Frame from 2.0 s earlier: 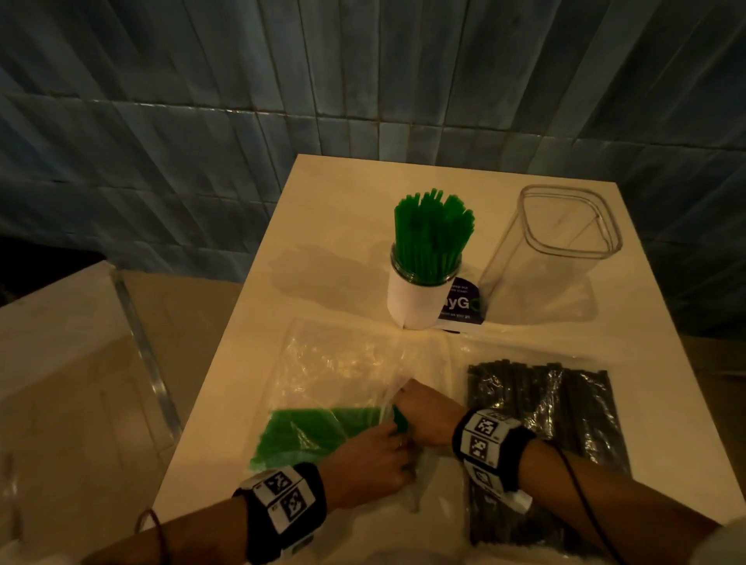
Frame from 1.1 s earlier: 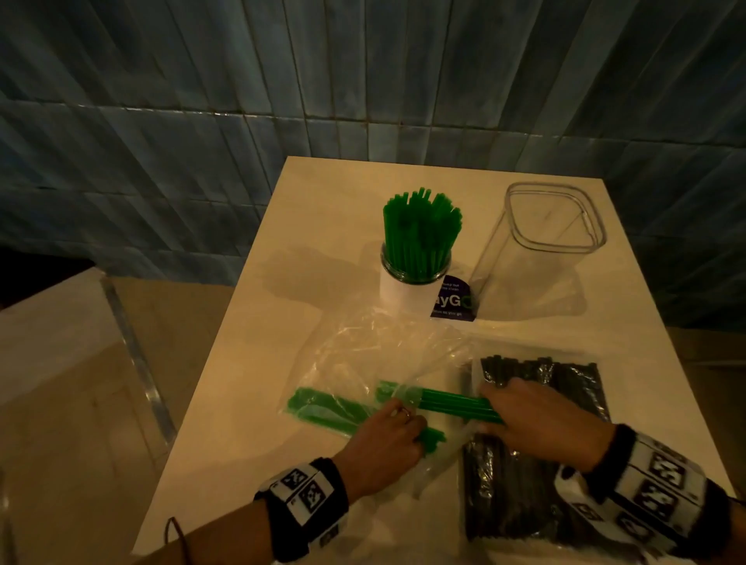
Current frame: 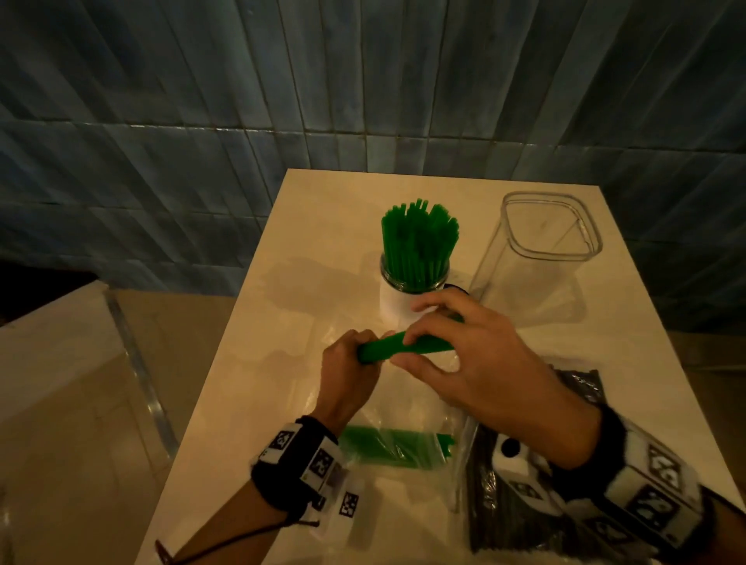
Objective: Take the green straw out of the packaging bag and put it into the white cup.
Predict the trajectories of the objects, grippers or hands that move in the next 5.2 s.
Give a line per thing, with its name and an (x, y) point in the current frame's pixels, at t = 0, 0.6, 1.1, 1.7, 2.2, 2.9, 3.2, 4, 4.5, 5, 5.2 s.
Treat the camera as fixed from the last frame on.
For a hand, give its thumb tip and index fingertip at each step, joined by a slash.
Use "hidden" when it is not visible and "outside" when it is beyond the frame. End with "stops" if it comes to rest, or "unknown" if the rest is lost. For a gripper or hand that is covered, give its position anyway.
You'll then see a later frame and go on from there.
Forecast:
bunch of green straws: (410, 344) (489, 273) (470, 192) (456, 209) hidden hidden hidden hidden hidden hidden hidden
bunch of green straws: (387, 446) (387, 446) (387, 446) (387, 446) (387, 446) (387, 446) (387, 446) (387, 446) (345, 457) (339, 451) (338, 451)
clear plastic bag for green straws: (385, 410) (385, 410) (385, 410) (385, 410) (385, 410) (385, 410) (385, 410) (371, 399) stops
left hand: (378, 347)/(382, 358) (447, 328)/(403, 278) (443, 283)/(393, 242) (440, 282)/(392, 242) (441, 285)/(396, 243) (440, 286)/(397, 248) (439, 285)/(395, 246) (408, 513)/(427, 505) (412, 455)/(429, 439) (398, 455)/(407, 447) (406, 465)/(421, 447)
right hand: (391, 354)/(399, 338) (438, 253)/(432, 281) (441, 164)/(424, 190) (428, 202)/(441, 190) (407, 221)/(419, 171) (384, 243)/(387, 205) (395, 235)/(394, 198) (423, 457)/(410, 424) (426, 464)/(417, 430) (407, 454)/(406, 435) (410, 460)/(409, 442)

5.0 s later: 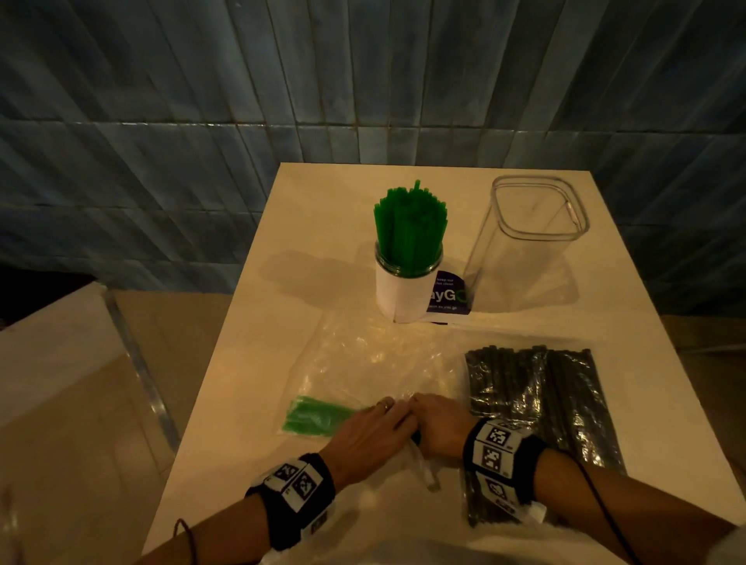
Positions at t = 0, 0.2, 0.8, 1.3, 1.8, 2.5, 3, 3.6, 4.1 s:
bunch of green straws: (335, 418) (335, 419) (406, 408) (553, 333) (406, 358) (411, 248) (438, 139) (420, 159) hidden
clear plastic bag for green straws: (373, 384) (373, 386) (393, 389) (377, 398) (388, 391) stops
left hand: (397, 436)/(405, 428) (404, 445)/(418, 427) (378, 452)/(345, 362) (336, 458)/(325, 363) (410, 379)/(391, 301) (440, 298)/(437, 270) (435, 273)/(373, 215) (429, 279)/(383, 230) (429, 279)/(386, 235)
right hand: (405, 435)/(404, 418) (409, 441)/(407, 425) (445, 404)/(445, 391) (580, 358)/(604, 344) (424, 372)/(438, 350) (390, 282)/(386, 272) (428, 115)/(419, 125) (394, 141)/(398, 158) (394, 189)/(389, 150)

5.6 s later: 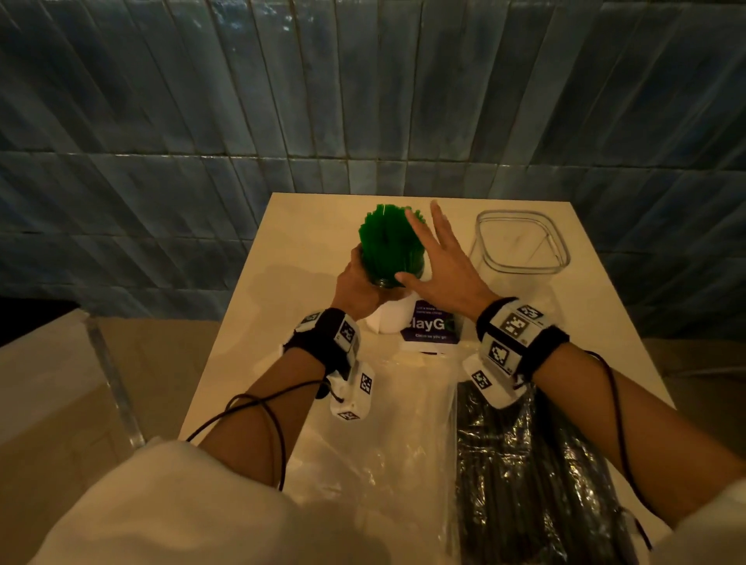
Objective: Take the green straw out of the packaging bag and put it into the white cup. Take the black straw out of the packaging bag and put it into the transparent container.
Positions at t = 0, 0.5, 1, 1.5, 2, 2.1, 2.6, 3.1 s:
clear plastic bag for green straws: (379, 433) (379, 433) (379, 433) (359, 428) (320, 449) (324, 452) (328, 453) (343, 450)
left hand: (405, 289)/(369, 248) (412, 300)/(376, 246) (409, 306)/(362, 254) (318, 445)/(311, 402) (350, 552)/(366, 479) (365, 540)/(373, 455) (391, 520)/(363, 437) (443, 419)/(413, 373)
right hand: (396, 274)/(412, 207) (375, 262)/(407, 197) (386, 263)/(419, 199) (425, 441)/(428, 432) (335, 360)/(342, 353) (340, 368)/(351, 356) (441, 359)/(439, 349) (479, 373)/(474, 372)

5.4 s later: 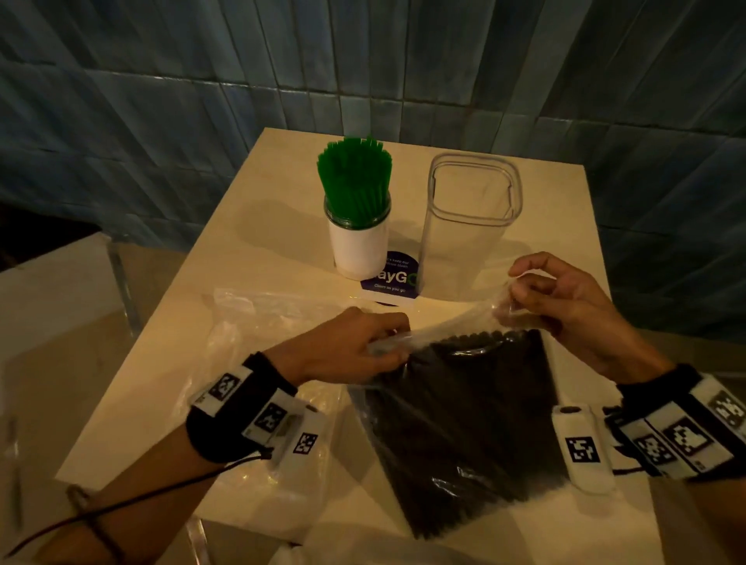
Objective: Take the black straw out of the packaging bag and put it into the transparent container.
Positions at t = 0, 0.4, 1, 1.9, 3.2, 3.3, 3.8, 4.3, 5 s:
plastic bag of black straws: (464, 419) (392, 391) (320, 363) stops
bunch of black straws: hidden hidden hidden hidden (395, 370) (411, 366) (456, 335) (470, 292) (486, 190)
right hand: (532, 298)/(508, 273) (448, 349)/(435, 315) (395, 373)/(404, 349) (383, 366)/(371, 345) (417, 375)/(422, 368) (454, 368)/(455, 363) (503, 354)/(528, 322) (471, 240)/(454, 260) (487, 121)/(480, 154)

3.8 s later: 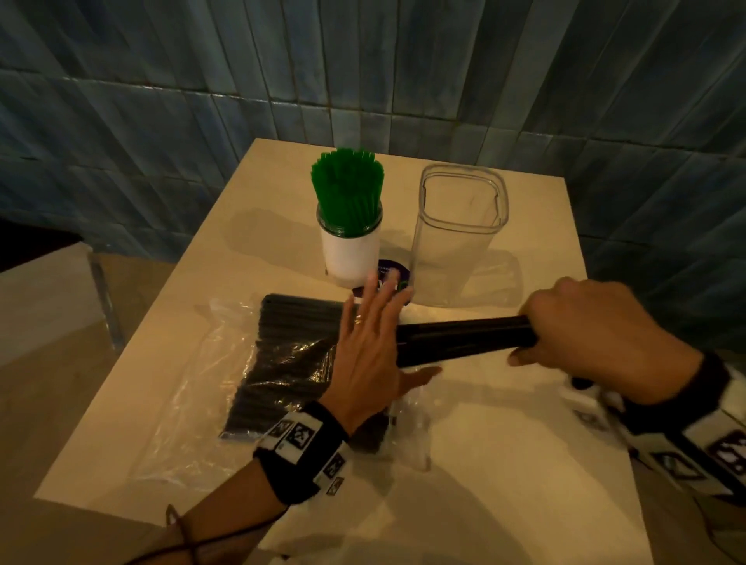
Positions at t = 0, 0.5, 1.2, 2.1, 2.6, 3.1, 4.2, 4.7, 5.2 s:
bunch of black straws: (449, 339) (466, 291) (482, 192) (472, 247) stops
bunch of black straws: hidden hidden hidden hidden hidden hidden (469, 324) (512, 275) (534, 135)
left hand: (437, 364)/(408, 294) (464, 310)/(460, 302) (496, 231)/(432, 162) (398, 356)/(376, 327) unknown
right hand: (495, 356)/(518, 325) (466, 243)/(448, 264) (475, 134)/(469, 165) (423, 353)/(416, 350) unknown

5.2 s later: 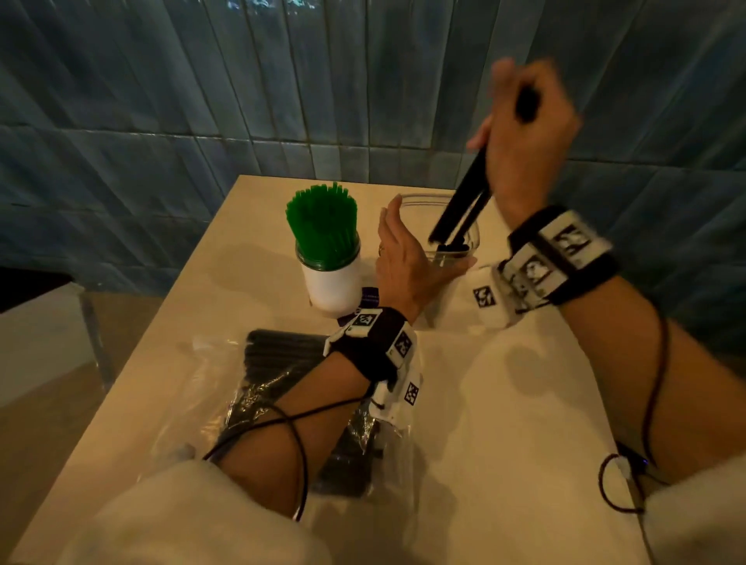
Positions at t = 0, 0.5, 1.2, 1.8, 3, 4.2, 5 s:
plastic bag of black straws: (294, 398) (294, 398) (301, 408) stops
bunch of black straws: (480, 177) (432, 268) hidden hidden hidden hidden hidden
bunch of black straws: hidden hidden hidden hidden (513, 363) (547, 130) hidden
left hand: (473, 260)/(397, 201) (459, 281)/(385, 211) (415, 432)/(364, 393) (362, 397)/(372, 404) (410, 412)/(370, 358) (471, 269)/(401, 199) (435, 439)/(382, 401)
right hand: (509, 50)/(505, 83) (426, 211)/(429, 237) (405, 402)/(401, 386) (359, 406)/(355, 382) (547, 377)/(569, 388) (618, 11)/(594, 34) (467, 301)/(461, 300)

